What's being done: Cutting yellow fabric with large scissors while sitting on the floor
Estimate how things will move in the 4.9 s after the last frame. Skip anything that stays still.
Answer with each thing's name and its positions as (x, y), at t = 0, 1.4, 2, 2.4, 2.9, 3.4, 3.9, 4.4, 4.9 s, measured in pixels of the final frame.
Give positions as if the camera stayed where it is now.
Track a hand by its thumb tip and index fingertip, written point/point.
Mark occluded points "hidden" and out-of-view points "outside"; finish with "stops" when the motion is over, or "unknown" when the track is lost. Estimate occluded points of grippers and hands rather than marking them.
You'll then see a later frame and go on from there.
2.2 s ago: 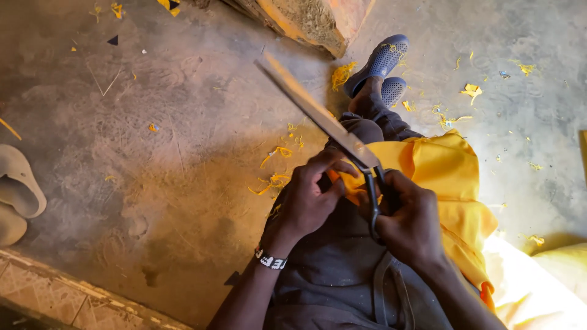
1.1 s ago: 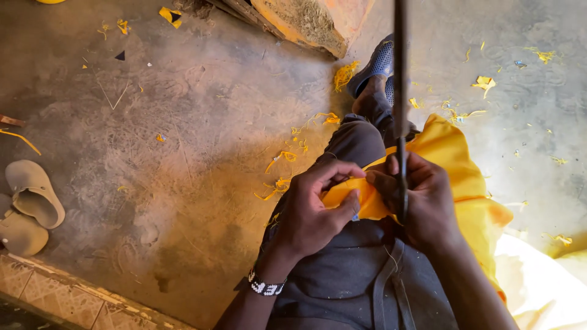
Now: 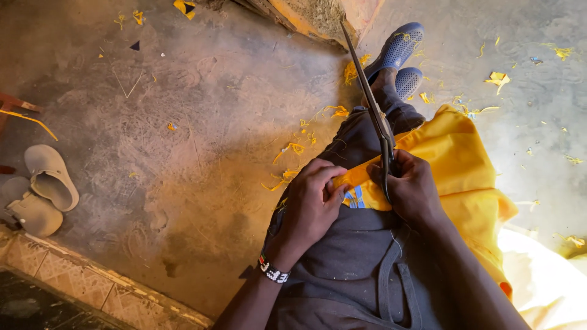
large black-handled scissors: (381, 126) (439, 211) (424, 210) (425, 211) (420, 201) (415, 152) (370, 134) (419, 177) (449, 211)
yellow garment with blue stripes: (445, 179) (437, 173) (437, 176) (438, 176) (433, 171) (433, 180) (438, 184) (427, 170) (440, 175)
left hand: (345, 187)/(347, 173) (322, 175)/(329, 174) (323, 181)/(328, 178) (326, 170)/(331, 177) (313, 177)/(320, 174) (291, 166)/(283, 148) (321, 171)/(335, 173) (349, 189)/(349, 170) (385, 189)/(379, 143)
right hand: (363, 172)/(376, 174) (472, 261)/(497, 261) (474, 263)/(482, 242) (471, 260)/(478, 239) (472, 253)/(479, 231) (414, 212)/(434, 210) (345, 204)/(360, 190) (418, 237)/(422, 229) (447, 271)/(457, 257)

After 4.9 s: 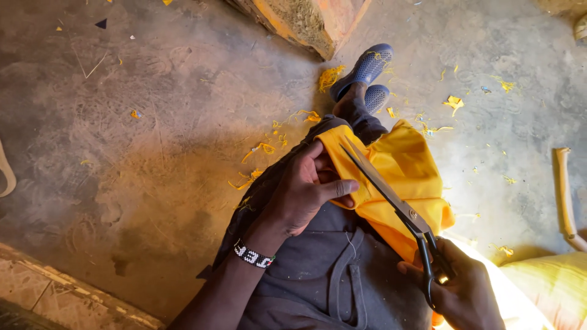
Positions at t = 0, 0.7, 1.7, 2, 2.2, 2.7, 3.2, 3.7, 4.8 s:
large black-handled scissors: (410, 215) (397, 224) (397, 232) (399, 234) (400, 241) (398, 236) (397, 239) (401, 249) (391, 237)
left hand: (353, 189)/(351, 145) (365, 211)/(362, 168) (373, 211)/(369, 162) (366, 208)/(368, 171) (357, 202)/(360, 171) (360, 215)/(361, 182) (368, 218)/(365, 182) (356, 201)/(360, 185) (365, 230)/(363, 186)
right hand: (404, 271)/(414, 258) (382, 287)/(406, 273) (377, 300)/(397, 274) (388, 294)/(402, 285) (386, 305)/(406, 288) (383, 298)/(399, 280) (377, 308)/(396, 278) (392, 318)/(406, 292) (375, 310)/(396, 289)

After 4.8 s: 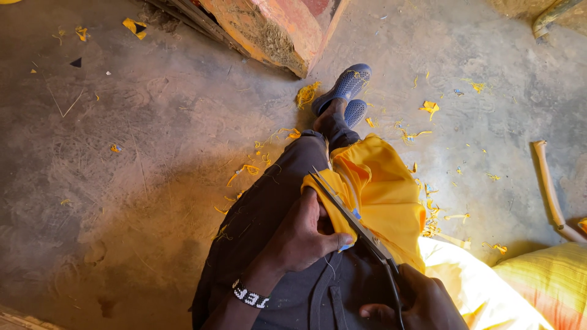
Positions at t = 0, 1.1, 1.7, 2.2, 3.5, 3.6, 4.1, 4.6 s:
large black-handled scissors: (374, 243) (390, 231) (420, 212) (480, 216) outside outside (389, 173) (395, 176)
yellow garment with blue stripes: (381, 191) (387, 194) (383, 197) (396, 206) (481, 205) (401, 193) (350, 204) (349, 208)
left hand: (344, 239)/(338, 196) (335, 213)/(336, 184) (367, 232)/(373, 214) (418, 298)/(445, 270) (373, 206)/(388, 197) (331, 172)/(341, 141) (352, 202)/(364, 188) (338, 200)/(336, 212)
right hand: (365, 318)/(384, 293) (389, 290)/(390, 278) (388, 267)/(400, 237) (433, 286)/(434, 258) outside (572, 154)/outside (372, 216)/(387, 218) (376, 213)/(386, 219)

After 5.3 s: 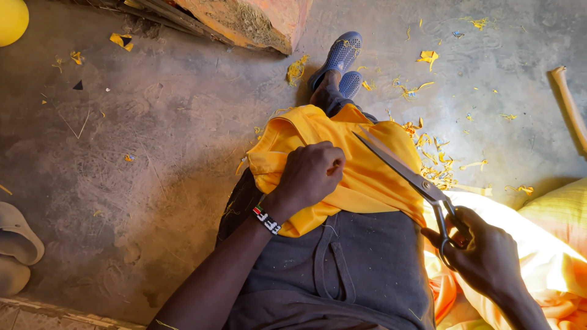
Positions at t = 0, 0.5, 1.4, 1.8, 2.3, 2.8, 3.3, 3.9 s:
large black-handled scissors: (426, 186) (409, 194) (410, 197) (394, 178) (380, 167) (378, 156) (370, 166) (367, 169)
yellow garment with blue stripes: (353, 170) (348, 171) (345, 169) stops
left hand: (338, 167)/(333, 169) (328, 164)/(323, 153) (318, 156)/(321, 155) (319, 155)/(323, 149) (319, 154)/(323, 151) (248, 129)/(259, 150) (284, 173)/(282, 142) (269, 156)/(271, 151)
right hand: (427, 239)/(448, 233) (425, 247)/(432, 236) (432, 246)/(451, 240) (413, 221)/(440, 205) (420, 205)/(429, 200) (389, 205)/(414, 205) (398, 211)/(407, 202) (406, 202)/(410, 195)

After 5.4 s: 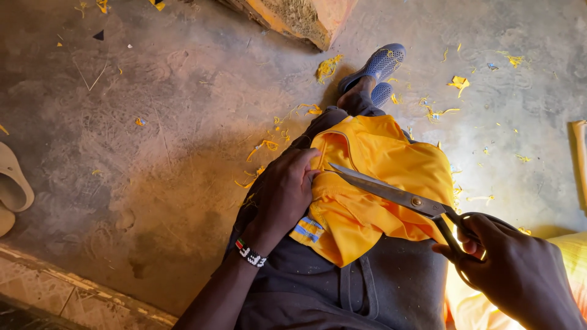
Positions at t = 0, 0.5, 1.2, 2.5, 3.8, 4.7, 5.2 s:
large black-handled scissors: (415, 202) (412, 195) (410, 172) (416, 155) (419, 172) (375, 146) (357, 149)
yellow garment with blue stripes: (381, 183) (377, 188) (370, 188) (379, 188) (369, 195) (415, 199) (403, 198)
left hand: (312, 174)/(318, 152) (303, 172)/(310, 161) (289, 146)/(277, 168) (374, 265)/(338, 231) (318, 159)/(325, 163) (326, 153)/(326, 159) (341, 179)/(331, 177)
right hand: (443, 252)/(473, 250) (446, 242)/(471, 239) (424, 223)/(447, 213) (395, 207)/(407, 200) (404, 217)/(418, 219) (358, 187)/(370, 185) (333, 195)/(344, 198)

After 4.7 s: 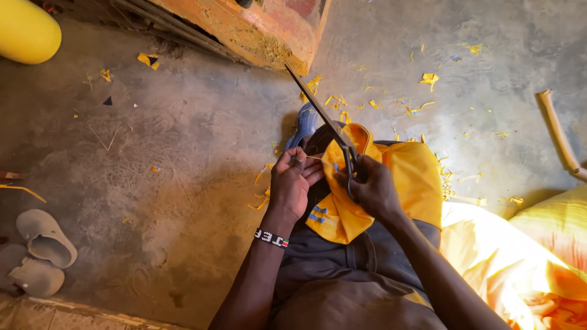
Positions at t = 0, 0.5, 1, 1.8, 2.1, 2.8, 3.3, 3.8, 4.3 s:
large black-handled scissors: (341, 139) (326, 144) (337, 146) (374, 173) (388, 190) (372, 182) (381, 172) (396, 181) (484, 153)
yellow garment with blue stripes: (385, 179) (376, 180) (378, 183) (361, 184) (362, 185) (362, 178) (370, 184) (378, 188) (396, 172)
left hand: (301, 153)/(302, 158) (318, 173)/(311, 173) (314, 183)/(294, 149) (313, 178)/(310, 174) (304, 176)/(304, 174) (302, 177)/(303, 174) (292, 171)/(293, 166) (353, 238)/(337, 201) (329, 165)/(329, 163)
right hand: (334, 176)/(344, 173) (313, 187)/(323, 188) (325, 188)/(335, 186) (393, 209)/(405, 199) (414, 222)/(427, 210) (410, 204)/(414, 189) (407, 203)/(420, 200) (405, 225)/(415, 207) (465, 195)/(472, 188)

